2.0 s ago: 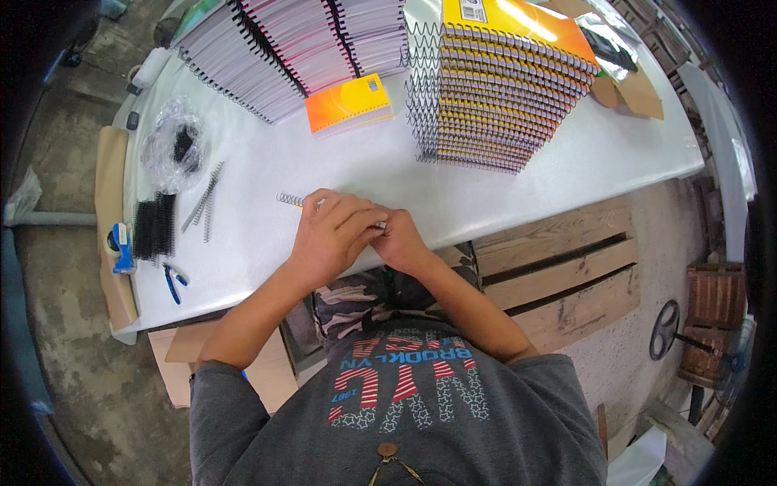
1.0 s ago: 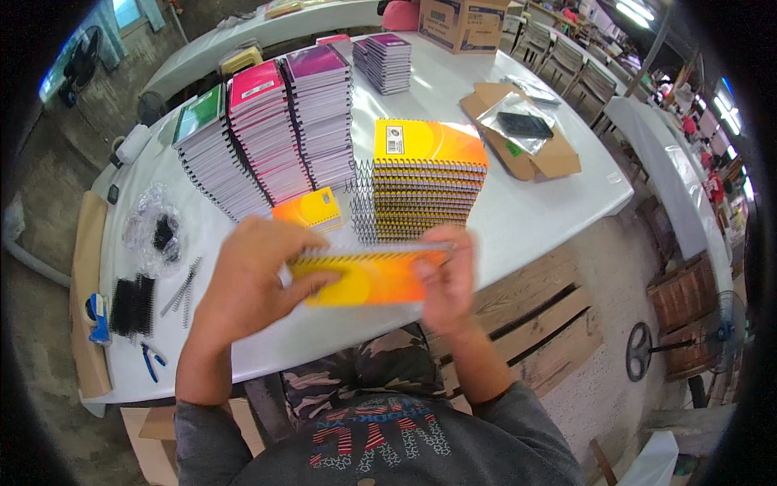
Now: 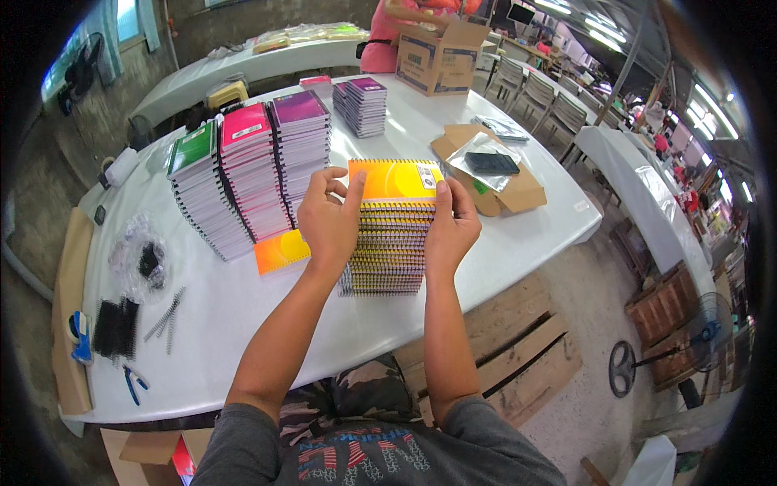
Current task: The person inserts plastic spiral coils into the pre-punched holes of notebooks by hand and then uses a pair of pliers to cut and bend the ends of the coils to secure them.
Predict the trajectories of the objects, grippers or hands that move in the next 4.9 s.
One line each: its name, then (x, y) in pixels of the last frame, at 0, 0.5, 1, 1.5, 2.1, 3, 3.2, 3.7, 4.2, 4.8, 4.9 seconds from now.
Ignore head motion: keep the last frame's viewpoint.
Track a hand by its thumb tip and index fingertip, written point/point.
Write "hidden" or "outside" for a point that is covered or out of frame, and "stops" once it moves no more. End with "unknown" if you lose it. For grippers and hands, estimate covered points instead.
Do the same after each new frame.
yellow-orange notebook: (282, 250) (282, 250) (294, 261) (306, 324) (299, 335) (301, 331) (302, 330) (302, 333) (301, 335) (302, 355) (297, 366)
black spiral coil: hidden hidden hidden (165, 313) (160, 317) (245, 335) (246, 332) (233, 326) (237, 330) (242, 338) (242, 347)
left hand: (361, 179)/(346, 179) (315, 174)/(306, 176) (286, 279)/(285, 272) (280, 330)/(280, 317) (170, 312)/(161, 304) (253, 329)/(257, 349) (252, 327)/(259, 351) (257, 324)/(255, 329) (267, 335)/(266, 323) (299, 381)/(260, 335) (289, 368)/(238, 324)
right hand: (443, 187)/(450, 180) (459, 199)/(461, 205) (334, 325)/(334, 303) (317, 332)/(314, 318) (312, 337)/(302, 327) (314, 334)/(305, 322) (315, 335)/(305, 323) (315, 336)/(303, 324) (315, 339)/(301, 326) (312, 360)/(296, 343) (310, 368)/(291, 351)

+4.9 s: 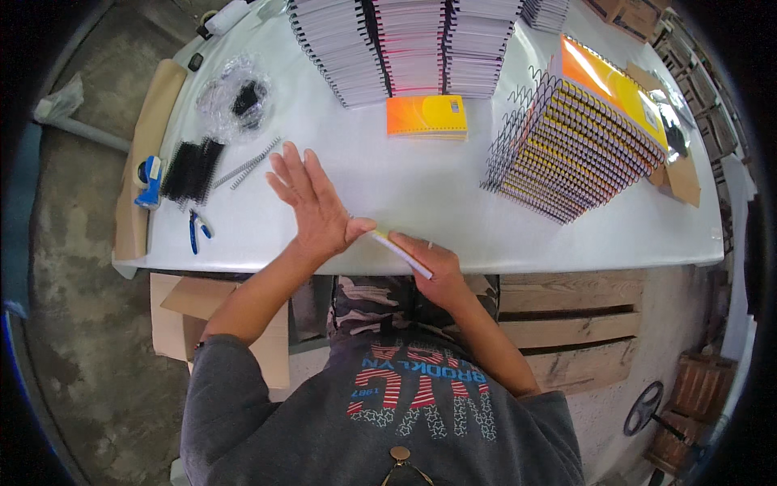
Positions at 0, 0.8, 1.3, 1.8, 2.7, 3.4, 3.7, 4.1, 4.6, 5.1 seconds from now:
yellow-orange notebook: (397, 252) (394, 251) (389, 235) (388, 226) (416, 237) (619, 88) (618, 89) (620, 90) (614, 84) (614, 84)
yellow-orange notebook: (426, 115) (426, 115) (426, 115) (426, 115) (426, 115) (426, 115) (426, 115) (426, 115) (419, 111) (416, 197)
black spiral coil: (340, 215) (349, 217) (365, 212) (383, 212) (413, 209) (611, 109) (608, 109) (610, 110) (605, 105) (605, 105)
left hand: (386, 249)/(341, 183) (402, 299)/(373, 228) (404, 311)/(399, 245) (415, 266)/(420, 230) (432, 230)/(436, 213) (559, 63)/(539, 50) (552, 56)/(539, 71) (561, 54)/(542, 65) (416, 125)/(416, 108) (369, 195)/(373, 178)
right hand: (411, 258)/(398, 232) (404, 262)/(391, 235) (396, 254)/(387, 227) (406, 243)/(398, 222) (420, 231)/(423, 215) (665, 137)/(658, 112) (660, 141)/(656, 118) (667, 145)/(656, 119) (601, 241)/(626, 211) (427, 217)/(428, 199)

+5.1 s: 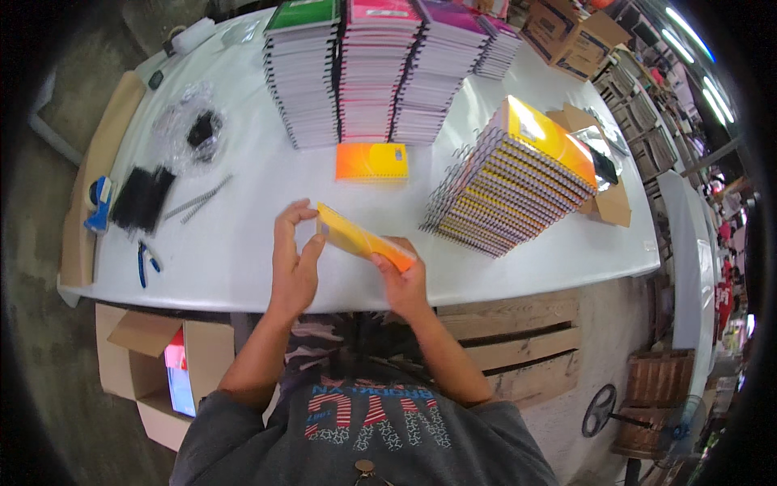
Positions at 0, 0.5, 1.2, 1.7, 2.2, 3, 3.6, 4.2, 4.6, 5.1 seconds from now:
yellow-orange notebook: (364, 239) (363, 251) (359, 255) (359, 255) (358, 254) (359, 256) (358, 264) (354, 291) (341, 297) (344, 273)
black spiral coil: (193, 202) (193, 202) (193, 202) (197, 199) (290, 239) (286, 238) (286, 230) (299, 256) (301, 266) (328, 257)
left hand: (321, 237)/(324, 220) (335, 254)/(337, 237) (317, 231)/(332, 234) (199, 204)/(192, 201) (283, 231)/(286, 243) (305, 240)/(302, 222) (318, 258)/(321, 235) (339, 327)/(323, 263) (344, 302)/(309, 239) (359, 347)/(354, 284)
right hand: (374, 257)/(374, 240) (371, 262)/(379, 250) (364, 268)/(360, 249) unknown

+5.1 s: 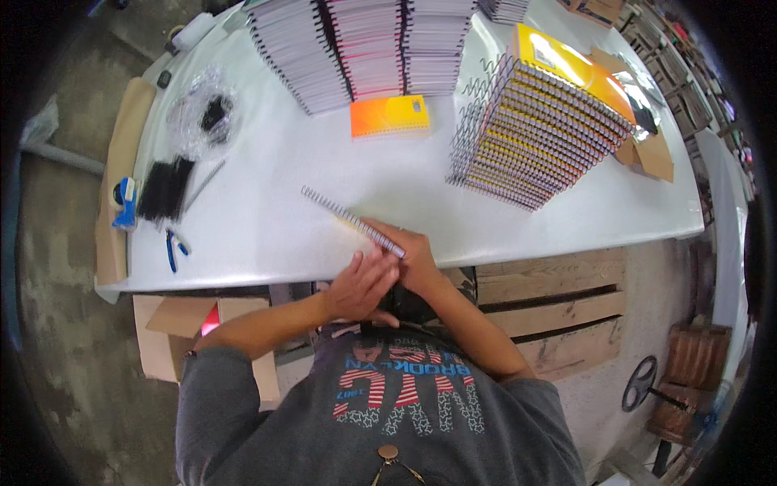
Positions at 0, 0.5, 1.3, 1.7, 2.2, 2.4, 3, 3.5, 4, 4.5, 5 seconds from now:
yellow-orange notebook: (369, 234) (361, 211) (359, 211) (370, 219) hidden (593, 68) (579, 67) stops
yellow-orange notebook: (388, 115) (388, 115) (388, 115) (388, 115) (388, 115) (388, 115) (388, 115) (390, 130) (389, 201) stops
black spiral coil: (351, 219) (360, 203) (358, 203) (366, 217) (636, 10) (591, 48) (573, 42) stops
black spiral coil: (204, 186) (204, 186) (204, 186) (204, 186) (204, 186) (204, 186) (204, 186) (204, 186) (204, 186) (199, 204) (322, 192)
left hand: (391, 312)/(382, 245) (386, 234)/(398, 216) (387, 234)/(394, 221) (395, 234)/(401, 210) (601, 21)/outside (590, 89)/(579, 59) (431, 32)/(425, 32) (380, 148)/(379, 132) (360, 204)/(363, 187) (224, 181)/(219, 174) (334, 187)/(334, 194)
right hand: (370, 251)/(362, 224) (374, 232)/(373, 219) (373, 232)/(372, 221) (385, 234)/(382, 215) (683, 139)/(679, 120) (653, 117)/(643, 98) (634, 113)/(628, 105) (428, 208)/(428, 184) (403, 211)/(404, 193) (399, 210)/(393, 190) (403, 211)/(396, 193)

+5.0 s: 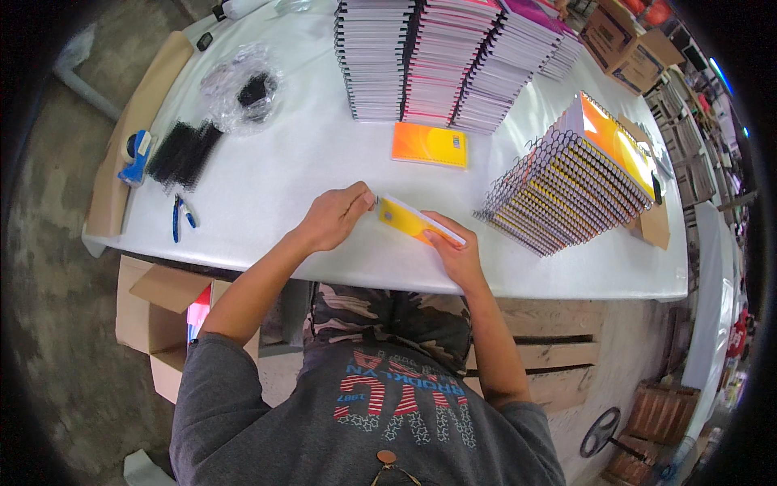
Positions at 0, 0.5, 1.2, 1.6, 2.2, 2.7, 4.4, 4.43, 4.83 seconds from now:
yellow-orange notebook: (420, 225) (417, 228) (415, 238) (399, 249) (392, 259) (389, 269) (391, 238) (391, 237) (504, 253)
black spiral coil: (365, 199) (369, 199) (341, 204) (361, 201) (352, 220) (357, 238) (388, 227) (389, 226) (508, 226)
left hand: (371, 197)/(365, 203) (378, 210)/(385, 191) (396, 257)/(393, 197) (381, 313)/(375, 250) (387, 313)/(380, 249) (391, 292)/(374, 220) (416, 260)/(424, 248) (416, 260)/(423, 248) (458, 233)/(476, 199)
right hand: (428, 234)/(424, 215) (426, 236)/(420, 219) (419, 247)/(414, 229) (404, 256)/(401, 237) (395, 276)/(385, 251) (389, 275)/(385, 246) (400, 251)/(397, 244) (400, 251)/(397, 244) (529, 259)/(556, 231)

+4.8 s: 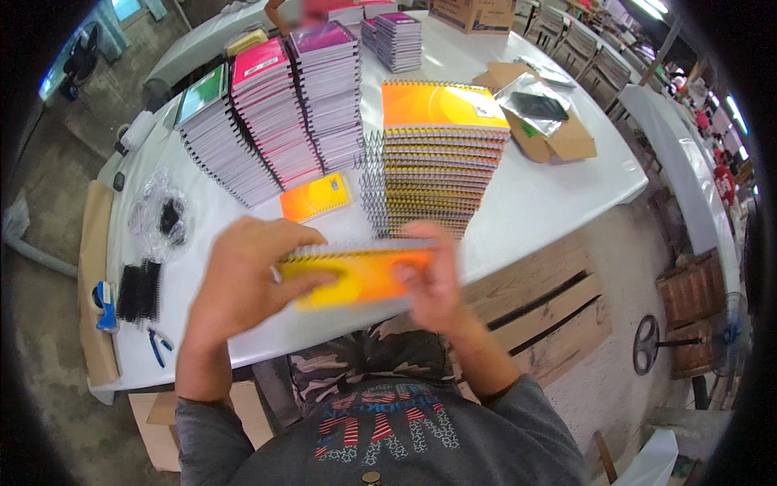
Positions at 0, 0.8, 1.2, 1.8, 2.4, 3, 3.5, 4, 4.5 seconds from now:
yellow-orange notebook: (356, 277) (435, 106) (424, 101) stops
yellow-orange notebook: (314, 197) (314, 197) (314, 197) (314, 222) (321, 272) stops
black spiral coil: (342, 254) (427, 131) (416, 124) stops
black spiral coil: hidden hidden hidden hidden hidden hidden (168, 271) (270, 279) (253, 263)
bunch of black spiral coils: (151, 290) (151, 290) (151, 290) (151, 290) (151, 290) (140, 292) (183, 304) stops
left hand: (314, 279)/(313, 245) (349, 107)/(364, 126) (323, 108)/(335, 113) (305, 236)/(305, 235) (305, 280)/(298, 255) (153, 284)/(144, 288) (176, 272)/(171, 270) (269, 276)/(272, 292) (271, 262)/(270, 252)
right hand: (398, 264)/(404, 227) (494, 123)/(491, 105) (490, 123)/(490, 109) (369, 301)/(366, 277) (333, 277)/(332, 261) (341, 274)/(331, 261) (342, 271)/(333, 258) (338, 277)/(329, 262) (338, 275)/(328, 262)

